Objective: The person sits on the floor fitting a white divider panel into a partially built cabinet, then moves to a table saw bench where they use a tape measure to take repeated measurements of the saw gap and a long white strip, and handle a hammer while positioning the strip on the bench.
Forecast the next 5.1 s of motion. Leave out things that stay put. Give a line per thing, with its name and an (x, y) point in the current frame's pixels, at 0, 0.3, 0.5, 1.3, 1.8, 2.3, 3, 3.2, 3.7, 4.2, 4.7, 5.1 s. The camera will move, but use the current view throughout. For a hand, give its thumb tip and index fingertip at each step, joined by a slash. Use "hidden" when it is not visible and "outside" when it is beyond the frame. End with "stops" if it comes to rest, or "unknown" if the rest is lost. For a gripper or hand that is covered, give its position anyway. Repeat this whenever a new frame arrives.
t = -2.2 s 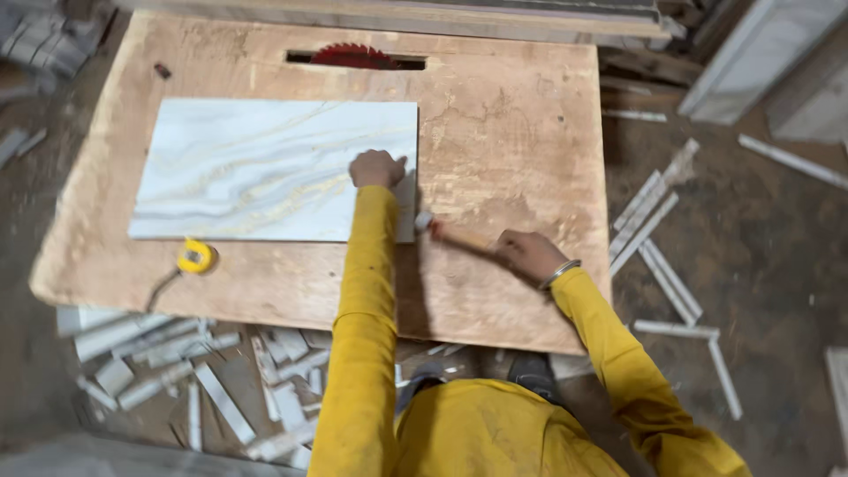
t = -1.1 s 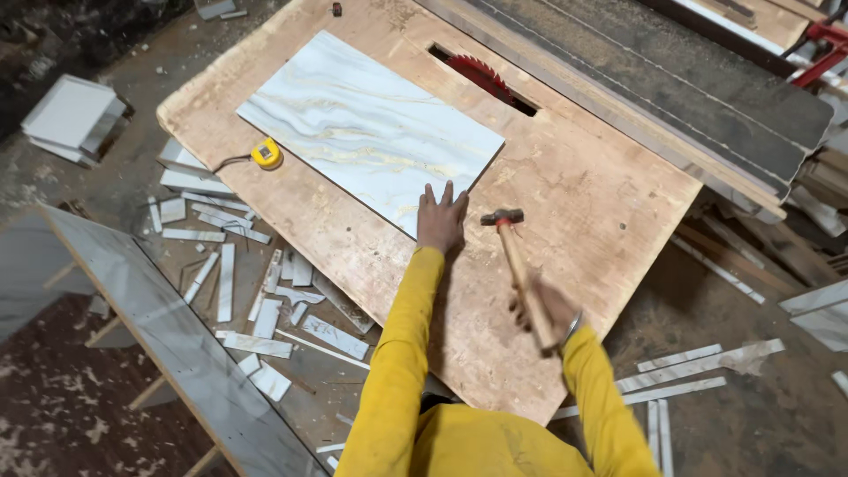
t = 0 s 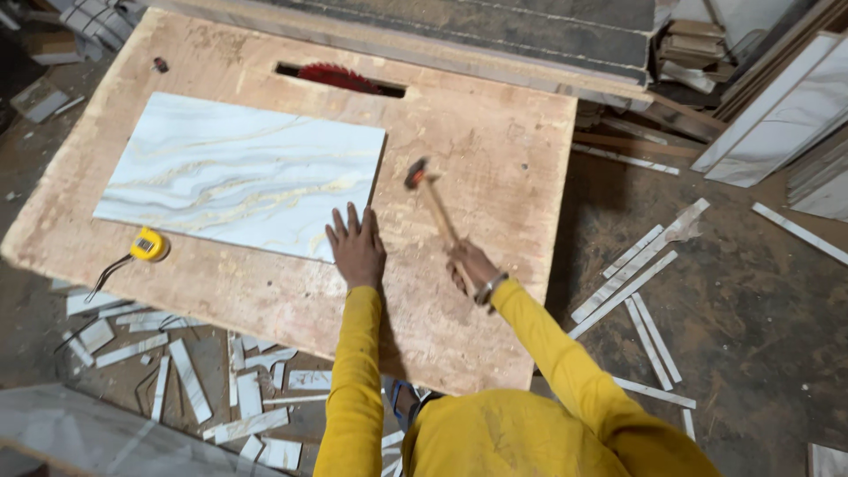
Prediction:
wooden-handled hammer: (443, 223) (454, 227) (446, 235) (454, 223) (466, 201) (482, 184) (498, 159) (505, 158) (504, 165) (481, 212) (473, 222) (405, 216)
left hand: (378, 224)/(369, 196) (378, 214)/(369, 193) (374, 219)/(366, 197) (377, 220)/(366, 195) (378, 223)/(365, 196) (377, 224)/(364, 198) (377, 226)/(365, 196) (378, 227)/(366, 198) (380, 227)/(370, 199) (379, 241)/(359, 215) (365, 245)/(343, 223) (232, 225)/(195, 218)
right hand: (440, 243)/(439, 245) (444, 242)/(452, 236) (465, 256)/(471, 237) (451, 245)/(447, 255) (456, 232)/(463, 230) (465, 203)/(480, 204) (483, 169)/(470, 191) (481, 175)/(481, 191) (503, 197)/(519, 181) (486, 252)/(489, 253) (461, 246)/(468, 247) (403, 244)/(412, 237)

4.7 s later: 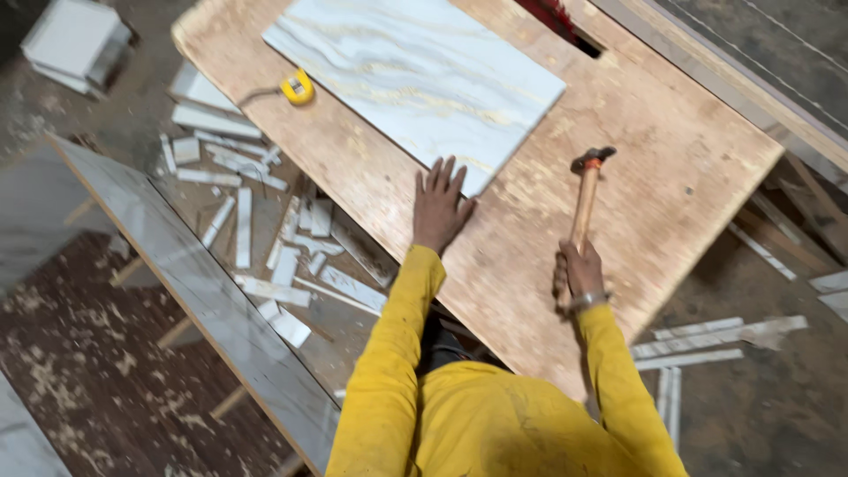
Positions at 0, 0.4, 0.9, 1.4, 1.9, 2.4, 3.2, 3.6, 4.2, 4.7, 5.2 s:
wooden-handled hammer: (580, 225) (516, 182) (586, 223) (558, 205) (545, 268) stops
yellow and white tape measure: (298, 87) (298, 87) (306, 137) (489, 190) (462, 213) (464, 182) (456, 100) (515, 97) (550, 112) (467, 123) (440, 144)
white marble-patterned panel: (417, 80) (417, 80) (417, 80) (417, 80) (417, 80) (428, 61) outside outside stops
left hand: (474, 195)/(464, 163) (361, 113)/(333, 90) (329, 159)/(315, 123) (446, 173)/(475, 181) (449, 208)/(439, 205) (452, 184)/(403, 178) (439, 110)/(415, 111) (469, 124)/(465, 117) (536, 131)/(515, 123) (443, 151)/(439, 137) (418, 179)/(404, 165)
right hand: (560, 242)/(565, 247) (508, 212)/(519, 210) (562, 256)/(595, 241) (525, 226)/(540, 192) (530, 195)/(534, 169) (505, 140)/(507, 87) (414, 63)/(403, 37) (503, 120)/(489, 100) (534, 133)/(532, 119) (592, 44)/(593, 43) (576, 30)/(578, 20)

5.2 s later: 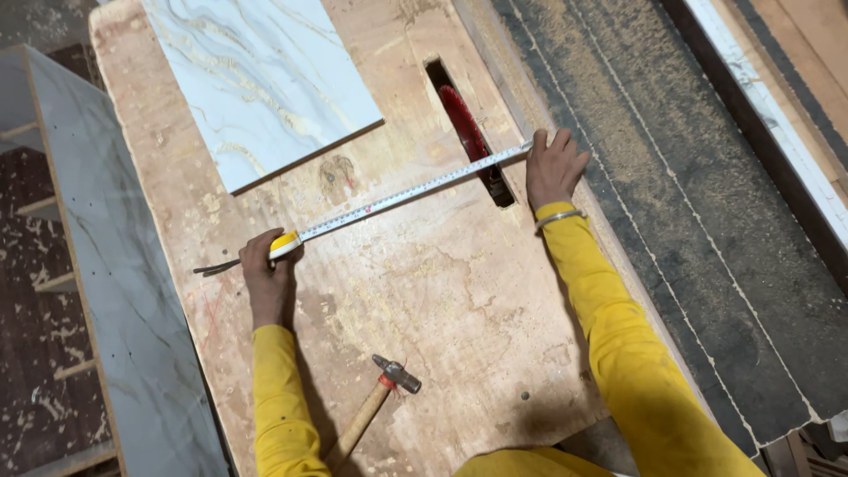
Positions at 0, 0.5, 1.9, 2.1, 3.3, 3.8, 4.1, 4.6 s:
yellow and white tape measure: (284, 245) (291, 245) (278, 250) (276, 248) (324, 220) stops
left hand: (294, 250)/(283, 232) (295, 255)/(288, 232) (279, 256)/(263, 257) (268, 269)/(255, 263) (337, 218)/(314, 215) stops
right hand: (539, 150)/(543, 141) (533, 148)/(549, 128) (522, 152)/(535, 133) (522, 158)/(537, 140) (522, 147)/(542, 123) (523, 147)/(542, 133) stops

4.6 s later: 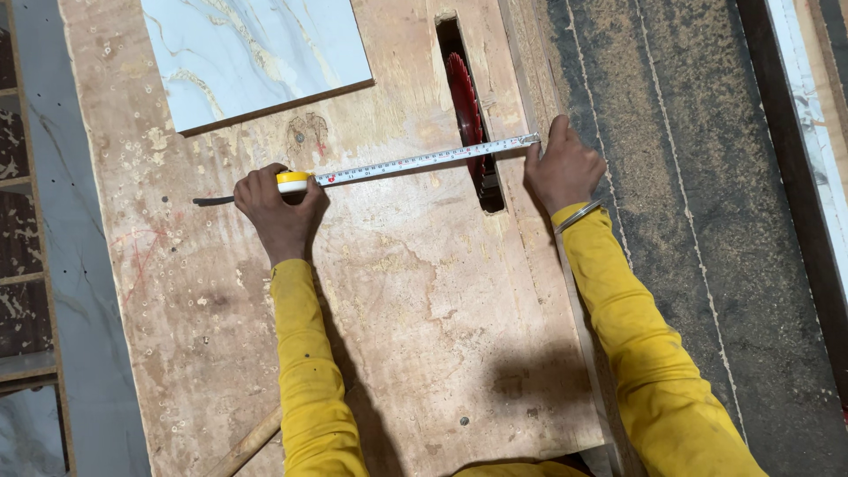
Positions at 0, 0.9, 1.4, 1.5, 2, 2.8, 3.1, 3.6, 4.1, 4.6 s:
yellow and white tape measure: (293, 182) (309, 182) (437, 282) (462, 313) (475, 326) (459, 301) stops
long thin white strip: hidden hidden hidden hidden hidden (532, 114) (525, 94) (628, 110) outside outside
left hand: (311, 181)/(284, 172) (321, 174)/(305, 169) (430, 265)/(440, 267) (454, 290)/(460, 292) (460, 295)/(458, 290) (549, 234)/(498, 214) (525, 236)/(481, 222) (544, 233)/(497, 209) (540, 243)/(494, 212) (527, 223)/(501, 217)
right hand: (536, 143)/(562, 134) (443, 162)/(445, 169) (452, 286)/(463, 256) (468, 309)/(472, 286) (532, 251)/(578, 215) (517, 310)/(554, 272) (502, 297)/(533, 278) (608, 291)/(607, 292) outside (578, 270)/(603, 236)

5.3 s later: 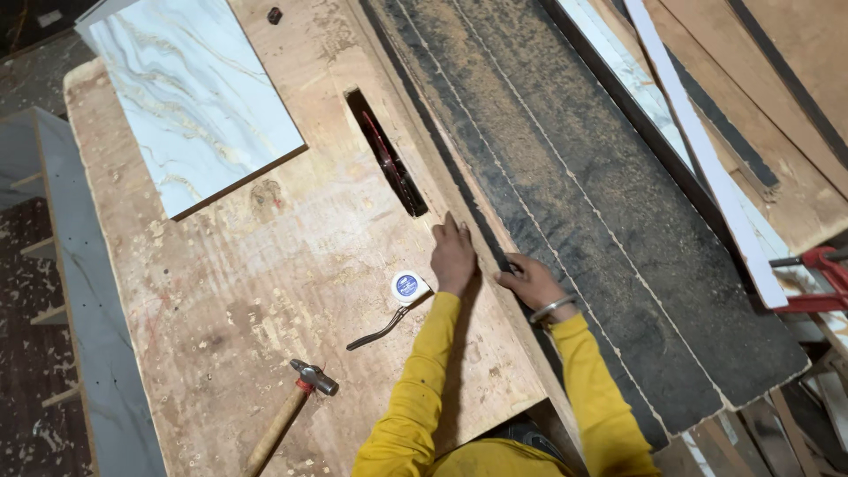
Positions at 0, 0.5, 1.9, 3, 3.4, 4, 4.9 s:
yellow and white tape measure: (409, 286) (409, 286) (409, 286) (428, 257) (379, 209) (386, 199) (383, 195)
long dark-faced wooden strip: (457, 179) (678, 134) (714, 174) stops
long marble-faced wooden strip: (444, 186) (453, 171) (705, 154) stops
left hand: (466, 221)/(446, 209) (510, 229)/(467, 204) (488, 188)/(469, 181) (438, 265)/(432, 236) (396, 223)/(389, 199) (404, 214)/(401, 194) (398, 209)/(389, 188)
right hand: (493, 276)/(501, 254) (657, 164)/(669, 120) (538, 318)/(523, 284) (454, 245)/(451, 238) (455, 189)/(454, 180) (467, 187)/(469, 176) (465, 169)/(462, 164)

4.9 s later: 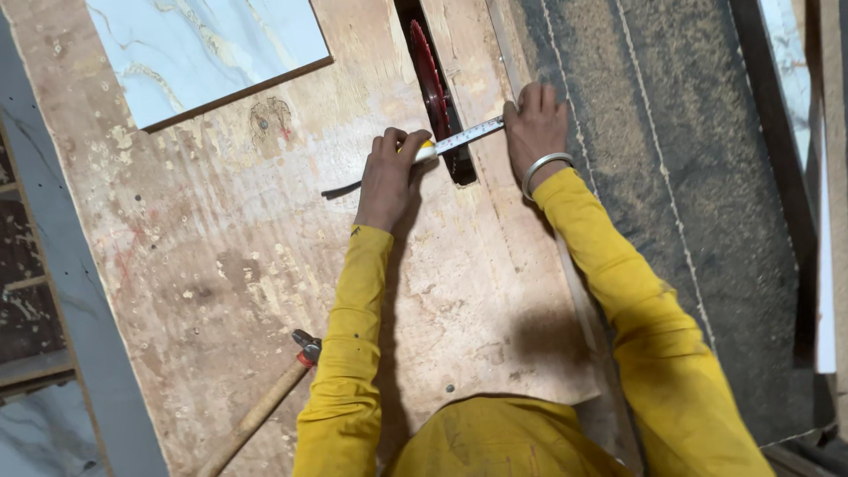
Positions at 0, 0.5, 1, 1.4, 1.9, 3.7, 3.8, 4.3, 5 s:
yellow and white tape measure: (423, 151) (416, 146) (416, 144) (409, 143) (381, 147) (372, 200) (370, 198) (374, 190) (382, 198)
long dark-faced wooden strip: outside outside outside outside outside outside outside outside (705, 243)
long marble-faced wooden strip: (835, 172) (835, 172) (835, 172) (835, 172) (835, 172) (835, 172) (830, 261) (762, 220) (665, 187)
left hand: (432, 162)/(427, 134) (425, 157)/(419, 129) (417, 157)/(417, 127) (416, 157)/(415, 132) (388, 162)/(381, 133) (369, 209)/(365, 187) (367, 209)/(362, 186) (374, 205)/(362, 175) (525, 198)/(545, 163)
right hand: (519, 121)/(517, 114) (523, 124)/(515, 104) (525, 119)/(553, 80) (516, 116)/(563, 66) (512, 113)/(551, 65) (762, 172)/(811, 169) (793, 182)/(847, 192) (729, 233)/(765, 245) (632, 264)/(673, 263)

